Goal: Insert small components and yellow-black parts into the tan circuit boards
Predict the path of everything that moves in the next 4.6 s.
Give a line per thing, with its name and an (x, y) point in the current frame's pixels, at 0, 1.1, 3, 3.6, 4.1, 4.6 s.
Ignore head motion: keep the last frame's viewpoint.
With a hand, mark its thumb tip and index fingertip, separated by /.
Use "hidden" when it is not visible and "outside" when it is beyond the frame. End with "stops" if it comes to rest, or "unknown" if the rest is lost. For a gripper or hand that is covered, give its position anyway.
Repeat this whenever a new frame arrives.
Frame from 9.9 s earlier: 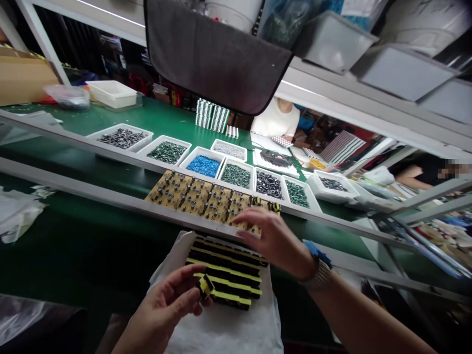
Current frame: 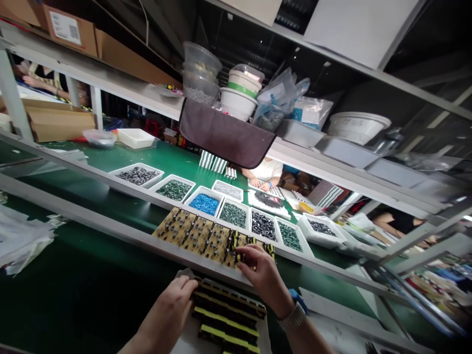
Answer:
yellow-black transformer block: (240, 258) (230, 257) hidden hidden hidden hidden
yellow-black transformer block: hidden (195, 306) (214, 227) stops
yellow-black transformer block: hidden hidden (181, 291) (225, 235) (215, 233) (208, 235)
yellow-black transformer block: hidden hidden (193, 279) (195, 274) (189, 281) (181, 291)
left hand: (190, 294)/(202, 287) (191, 301)/(194, 284) (176, 293)/(181, 278) (192, 277)/(199, 272) unknown
right hand: (239, 265)/(234, 254) (199, 318)/(191, 291) (200, 261)/(193, 251) (224, 240)/(220, 232) (219, 239)/(214, 227) (201, 261)/(197, 249)

